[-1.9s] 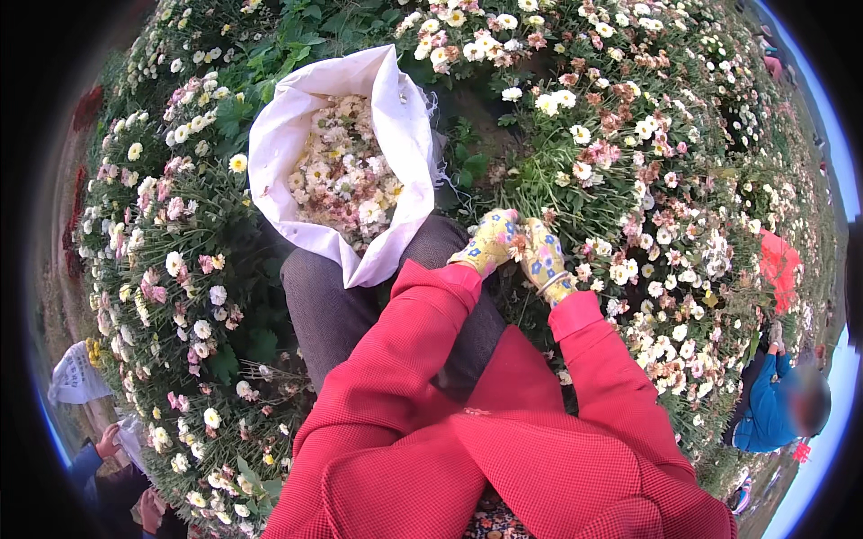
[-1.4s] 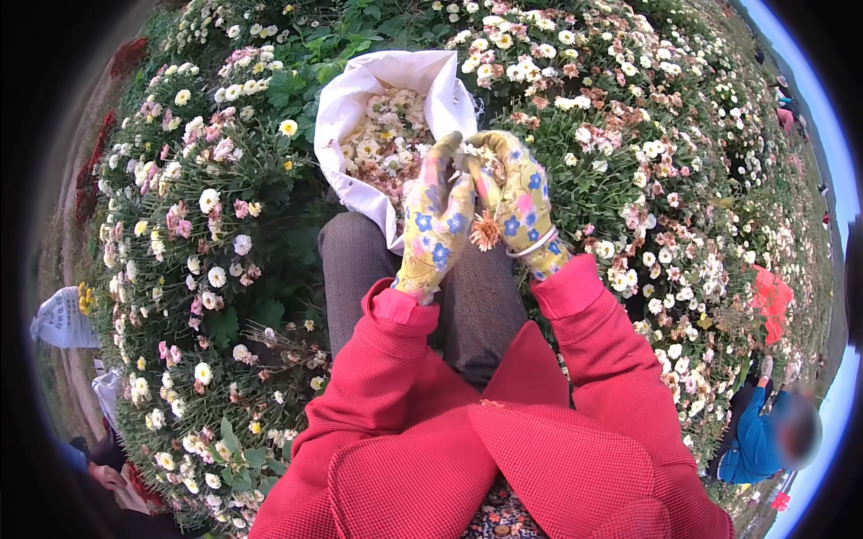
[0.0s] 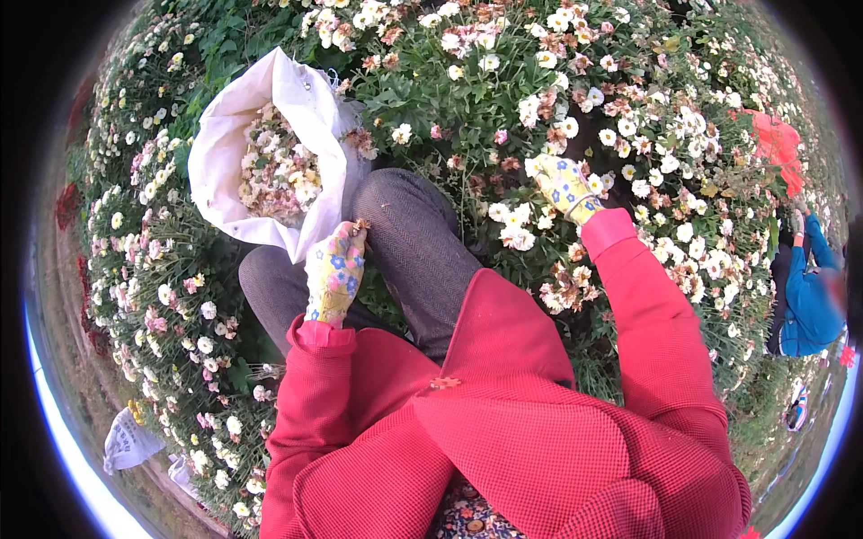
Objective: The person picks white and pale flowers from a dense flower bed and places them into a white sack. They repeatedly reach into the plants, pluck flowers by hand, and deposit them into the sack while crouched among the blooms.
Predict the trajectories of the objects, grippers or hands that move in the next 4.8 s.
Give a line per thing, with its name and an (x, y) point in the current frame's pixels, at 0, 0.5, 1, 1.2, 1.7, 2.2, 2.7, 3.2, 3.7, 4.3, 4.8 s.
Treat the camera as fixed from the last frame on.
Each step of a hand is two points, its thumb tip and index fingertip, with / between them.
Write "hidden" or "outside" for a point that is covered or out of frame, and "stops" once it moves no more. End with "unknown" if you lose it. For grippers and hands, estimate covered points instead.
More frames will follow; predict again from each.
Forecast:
small bunch of white flowers: (535, 167) (386, 172) hidden hidden hidden hidden hidden hidden hidden hidden hidden
cluster of white flowers: (512, 224) (512, 224) (512, 224) (512, 224) (493, 242) (487, 242) hidden hidden hidden hidden hidden
left hand: (360, 236)/(356, 231) (345, 241)/(345, 232) (343, 240)/(335, 212) (477, 212)/(461, 164) (508, 224)/(502, 215) (527, 245)/(523, 236) (257, 171)/(243, 142) (395, 152)/(386, 151) (415, 136)/(408, 134) (472, 191)/(490, 170) (553, 213)/(563, 167)
right hand: (539, 180)/(535, 170) (394, 182)/(384, 162) (497, 232)/(497, 217) (528, 240)/(544, 202) (518, 246)/(524, 207) (525, 260)/(527, 240) (328, 155)/(322, 112) (429, 141)/(422, 134) (476, 135)/(468, 130) (611, 189)/(610, 163) (574, 201)/(572, 163)

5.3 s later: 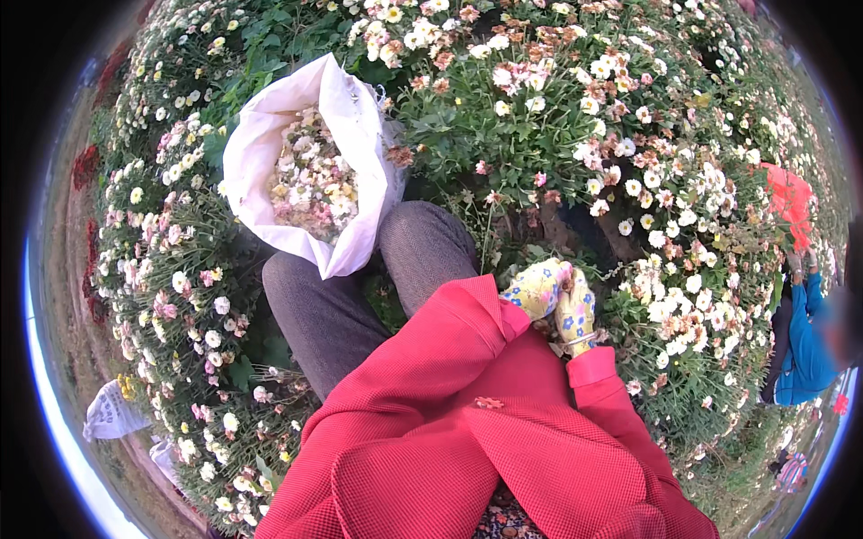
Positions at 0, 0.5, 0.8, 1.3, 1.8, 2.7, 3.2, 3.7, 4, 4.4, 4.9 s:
handful of white and brown flowers: (564, 280) (281, 164) (310, 185) (318, 194) hidden hidden hidden hidden hidden hidden hidden
leafy green stem: hidden (293, 120) (312, 128) (347, 139) (465, 172) hidden hidden hidden hidden hidden hidden
left hand: (560, 279)/(562, 275) (297, 185)/(287, 151) (317, 185)/(318, 172) (313, 190)/(312, 181) (307, 184)/(298, 168) (317, 207)/(305, 186) (382, 209)/(387, 183) (462, 240)/(473, 218) (459, 241)/(471, 223) (470, 238)/(474, 216) (518, 225)/(538, 190)
right hand: (562, 279)/(560, 266) (298, 178)/(282, 149) (324, 193)/(306, 159) (317, 179)/(316, 163) (426, 188)/(421, 162) (626, 247)/(621, 236) (581, 273)/(582, 261) (601, 218)/(599, 195) (573, 226)/(575, 222) (592, 213)/(603, 187) (542, 202)/(546, 174)

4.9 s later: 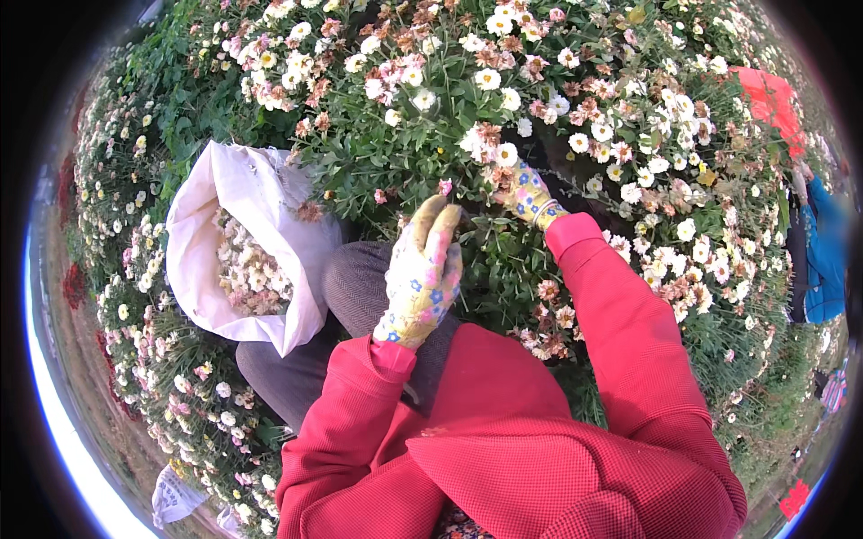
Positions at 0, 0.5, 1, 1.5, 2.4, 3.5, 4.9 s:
bunch of white and withered flowers: (485, 144) (463, 146) (458, 150) (421, 169) (214, 312) hidden hidden
bunch of pale pink flowers: (394, 78) (394, 78) (394, 78) (394, 78) (394, 78) (394, 78) (386, 124)
left hand: (450, 248)/(456, 206) (458, 184)/(458, 172) (467, 178)/(460, 172) (457, 185)/(448, 162) (247, 291)/(251, 286) (250, 258)/(242, 248) (421, 150)/(406, 123)
right hand: (490, 195)/(486, 161) (490, 206)/(491, 192) (510, 134)/(515, 124) (448, 180)/(445, 150) (385, 249)/(380, 242) (287, 337)/(265, 335) (501, 183)/(498, 160)

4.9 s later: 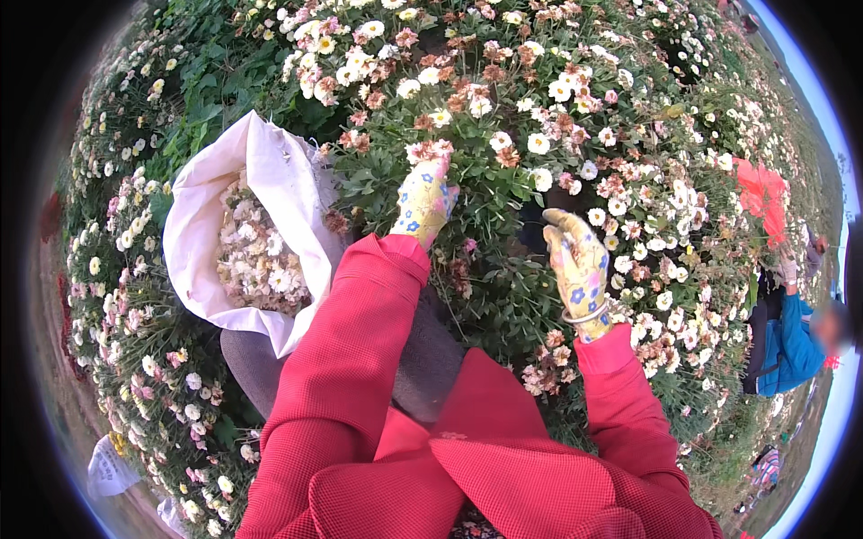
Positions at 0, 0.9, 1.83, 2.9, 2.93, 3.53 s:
bunch of pale pink flowers: (429, 152) (424, 183) stops
handful of white blossoms: hidden hidden (521, 184) hidden hidden (541, 272)
left hand: (452, 186)/(445, 156) (450, 204)/(448, 187) (442, 188)/(443, 178) (446, 215)/(435, 190) (449, 214)/(438, 189) (443, 204)/(440, 186)
right hand: (535, 240)/(536, 219) (554, 246)/(554, 246) (509, 197)/(509, 179) (555, 186)/(559, 157) (549, 182)/(552, 150) (517, 263)/(518, 260)

